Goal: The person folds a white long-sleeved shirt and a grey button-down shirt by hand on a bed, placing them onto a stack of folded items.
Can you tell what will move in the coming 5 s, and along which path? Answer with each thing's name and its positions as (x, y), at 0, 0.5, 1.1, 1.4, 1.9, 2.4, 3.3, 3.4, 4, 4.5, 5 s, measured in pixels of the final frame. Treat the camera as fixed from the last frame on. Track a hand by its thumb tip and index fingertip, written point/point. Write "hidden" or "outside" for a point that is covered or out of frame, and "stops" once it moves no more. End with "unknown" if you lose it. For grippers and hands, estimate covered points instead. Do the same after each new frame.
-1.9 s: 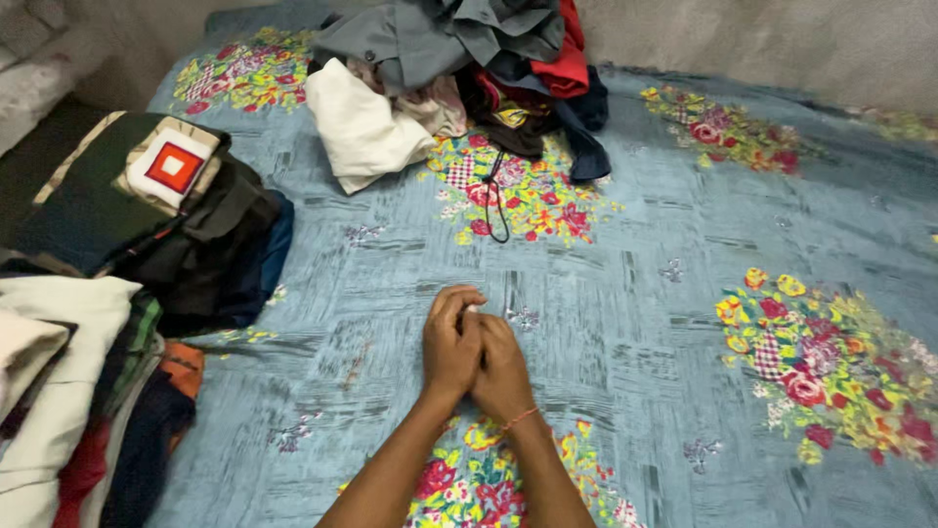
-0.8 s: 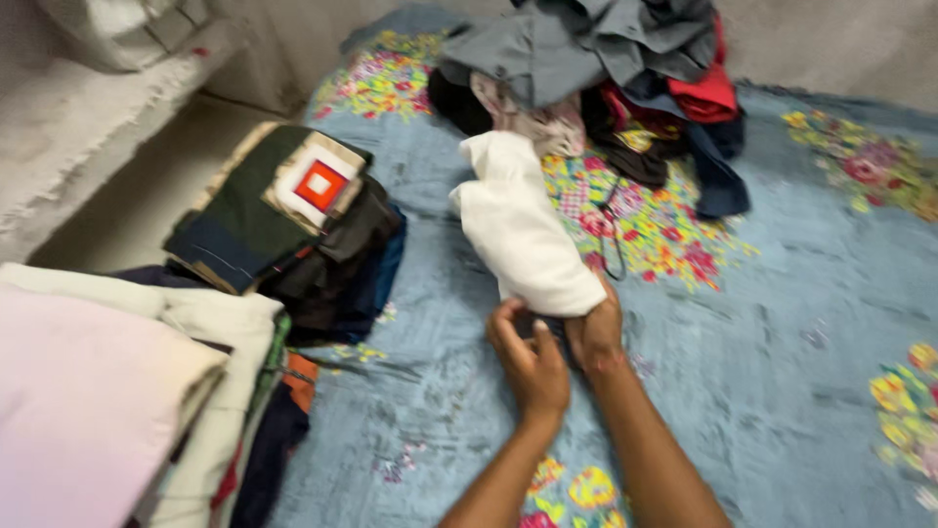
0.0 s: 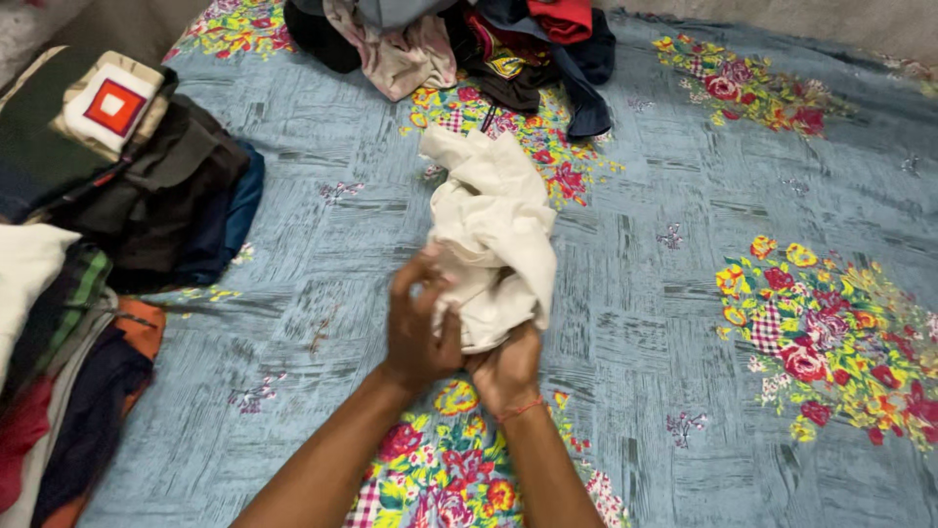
white long-sleeved shirt: (492, 235) (476, 227) (504, 252) (488, 244) (516, 265) (502, 247) (498, 277) (509, 286) (459, 270) (477, 279) (461, 294)
left hand: (454, 299)/(447, 273) (431, 255)/(431, 248) (489, 301)/(476, 259) (491, 300)/(491, 255) (404, 247)/(404, 245) (319, 243)/(319, 244) (538, 377)/(539, 372) (381, 247)/(386, 247) (514, 342)/(527, 301) (447, 293)/(466, 256) (483, 313)/(468, 281)
right hand: (521, 292)/(485, 270) (491, 313)/(505, 300) (588, 308)/(584, 276) (532, 303)/(567, 245) (644, 288)/(644, 271) (629, 293)/(655, 287) (669, 308)/(662, 276) (679, 303)/(659, 274) (612, 296)/(609, 273) (646, 314)/(652, 270) (593, 350)/(630, 274)

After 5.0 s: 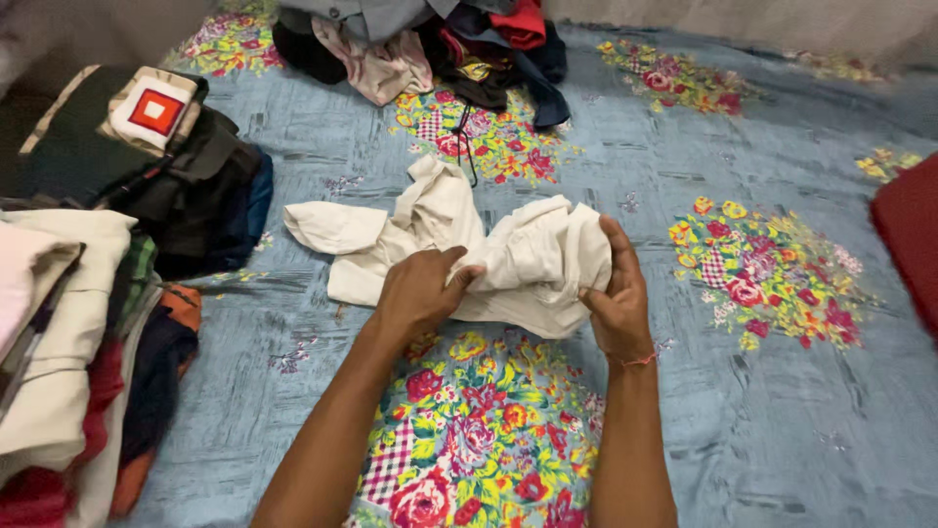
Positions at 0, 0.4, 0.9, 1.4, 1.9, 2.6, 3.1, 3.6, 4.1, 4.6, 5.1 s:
white long-sleeved shirt: (462, 252) (475, 286) (768, 394) (640, 361) (490, 304) (495, 315) (493, 309) (495, 326) (487, 313) (499, 284) (519, 252)
left hand: (483, 267)/(464, 247) (452, 337)/(422, 315) (317, 325)/(261, 478) (458, 116)/(493, 160) (448, 307)/(445, 275) (457, 470)/(444, 390) (383, 452)/(416, 400) (347, 464)/(379, 407) (552, 355)/(564, 328) (596, 333)/(598, 300) (555, 261)/(549, 234)
right hand: (578, 290)/(602, 222) (631, 315)/(635, 291) outside outside (570, 365)/(586, 331) (677, 363)/(687, 358) (571, 465)/(576, 427) (619, 451)/(613, 435) (681, 288)/(711, 275) (725, 256)/(746, 250) (685, 244)/(700, 228)

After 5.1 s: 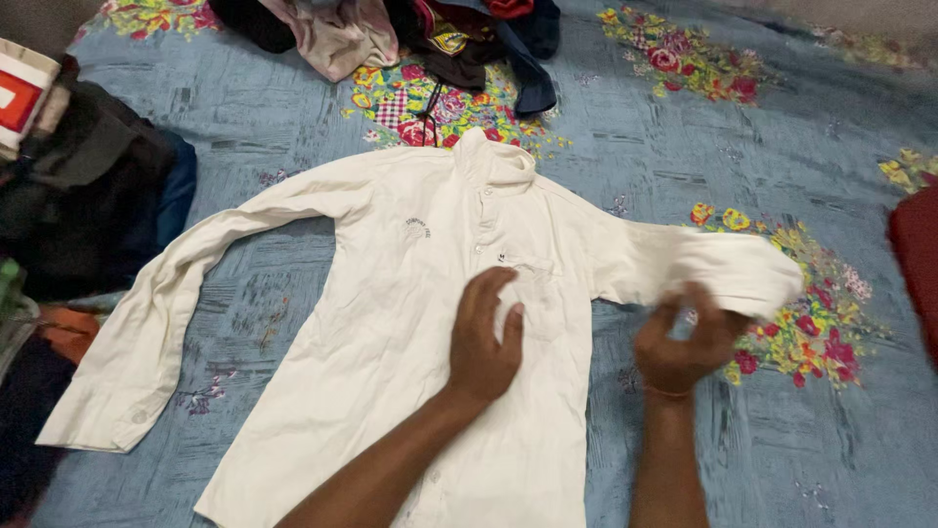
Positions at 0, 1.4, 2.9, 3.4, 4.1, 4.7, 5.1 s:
white long-sleeved shirt: (447, 334) (443, 365) (445, 388) (435, 406) (430, 410) (432, 394) (437, 374)
left hand: (517, 309)/(513, 275) (309, 353)/(324, 298) (445, 373)/(446, 339) (445, 379)/(446, 345) (412, 364)/(416, 358) (411, 365)/(413, 324) (389, 348)/(400, 321)
right hand: (676, 296)/(694, 281) (541, 307)/(551, 297) (548, 308)/(559, 299) (550, 321)/(557, 307) (553, 324)/(562, 301) (538, 272)/(533, 249) (533, 257)/(543, 227)

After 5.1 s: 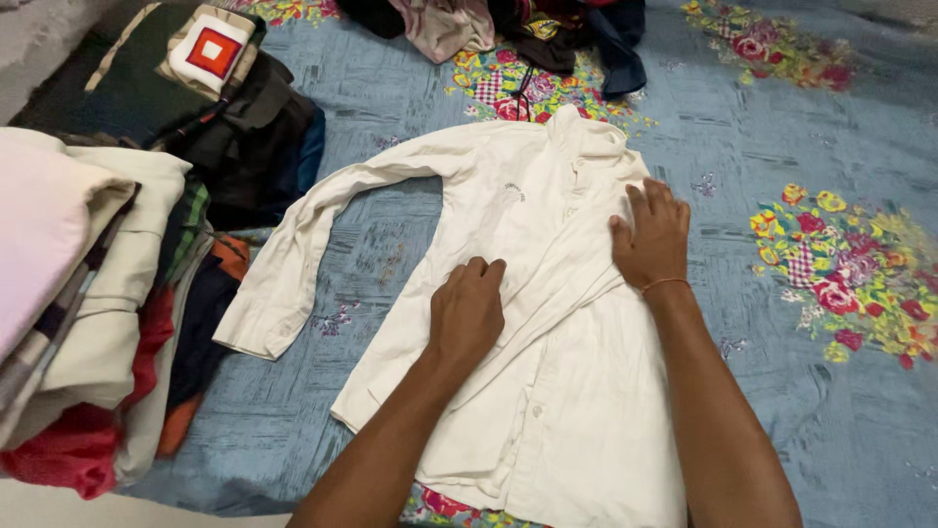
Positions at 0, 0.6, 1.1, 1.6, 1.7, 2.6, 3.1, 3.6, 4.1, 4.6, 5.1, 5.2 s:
white long-sleeved shirt: (535, 308) (531, 315) (537, 322) (547, 325) (546, 320) (545, 310) (539, 311) (551, 306) (555, 312) (541, 329) (535, 318) (531, 316)
left hand: (489, 289)/(498, 266) (323, 270)/(285, 237) (332, 180)/(338, 145) (529, 347)/(550, 330) (513, 301)/(531, 277) (459, 213)/(464, 202) (449, 210)/(461, 174) (476, 242)/(497, 194) (470, 220)/(474, 204) (436, 334)/(433, 296) (353, 384)/(349, 354) (340, 389)/(339, 362)
right hand: (616, 219)/(625, 191) (522, 320)/(514, 301) (526, 325)/(519, 306) (647, 265)/(605, 256) (636, 266)/(598, 254) (605, 351)/(592, 318) (614, 395)/(639, 335) (665, 426)/(680, 379) (677, 424)/(706, 395) (653, 478)/(691, 454) (686, 477)/(674, 471) (682, 474)/(679, 465)

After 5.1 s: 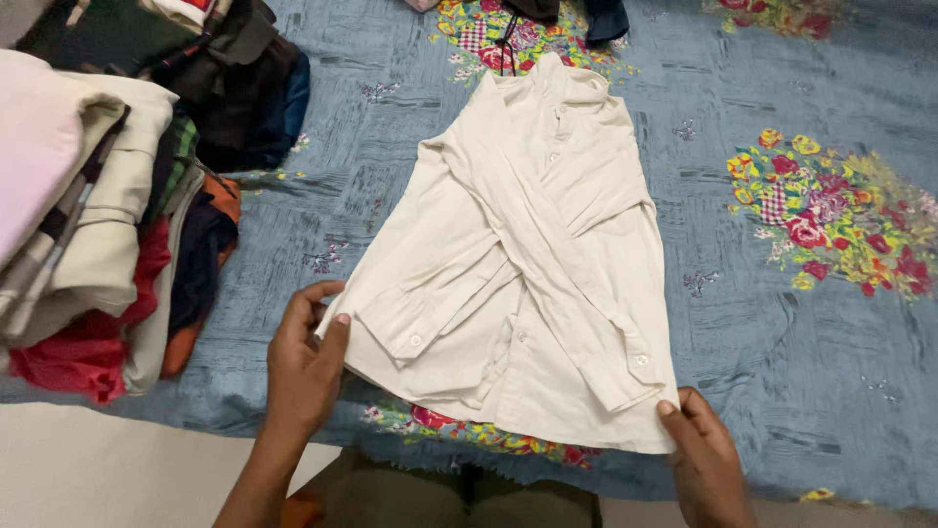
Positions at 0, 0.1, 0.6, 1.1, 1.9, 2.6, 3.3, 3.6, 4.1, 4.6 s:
white long-sleeved shirt: (520, 257) (517, 257) (517, 322) (527, 247) (524, 235) (507, 341) (506, 354) (505, 359) (504, 356) (508, 287)
left hand: (342, 317)/(339, 290) (330, 322)/(329, 298) (305, 455)/(323, 416) (368, 187)/(380, 171) (380, 304)/(396, 279) (328, 401)/(349, 384) (353, 423)/(356, 411) (358, 410)/(359, 395) (443, 250)/(410, 212) (454, 155)/(446, 142)
right hand: (665, 408)/(654, 404) (662, 408)/(660, 401) (672, 510)/(673, 475) (720, 264)/(706, 250) (660, 345)/(649, 324) (691, 458)/(686, 454) (666, 495)/(654, 476) (661, 497)/(635, 463) (600, 288)/(615, 261) (594, 201)/(603, 193)

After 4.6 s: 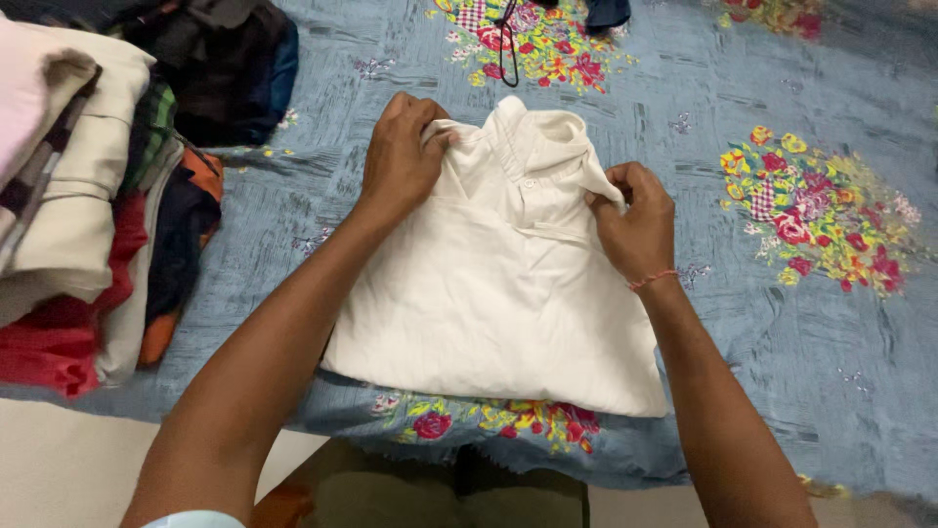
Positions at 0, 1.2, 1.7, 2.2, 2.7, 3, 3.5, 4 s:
white long-sleeved shirt: (501, 279) (497, 336) (495, 336) (495, 333) (426, 320) (413, 324) (419, 327) (447, 316)
left hand: (449, 139)/(441, 125) (450, 308)/(415, 244) (580, 443)/(578, 336) (579, 405)/(609, 339) (467, 369)/(462, 340) (410, 384)/(407, 344) (429, 363)/(401, 295) (436, 374)/(387, 290)
right hand: (593, 192)/(602, 185) (550, 322)/(577, 266) (589, 311)/(616, 287) (612, 284)/(620, 276) (467, 246)/(453, 225) (414, 317)/(411, 265) (463, 307)/(476, 259) (458, 361)/(456, 320)

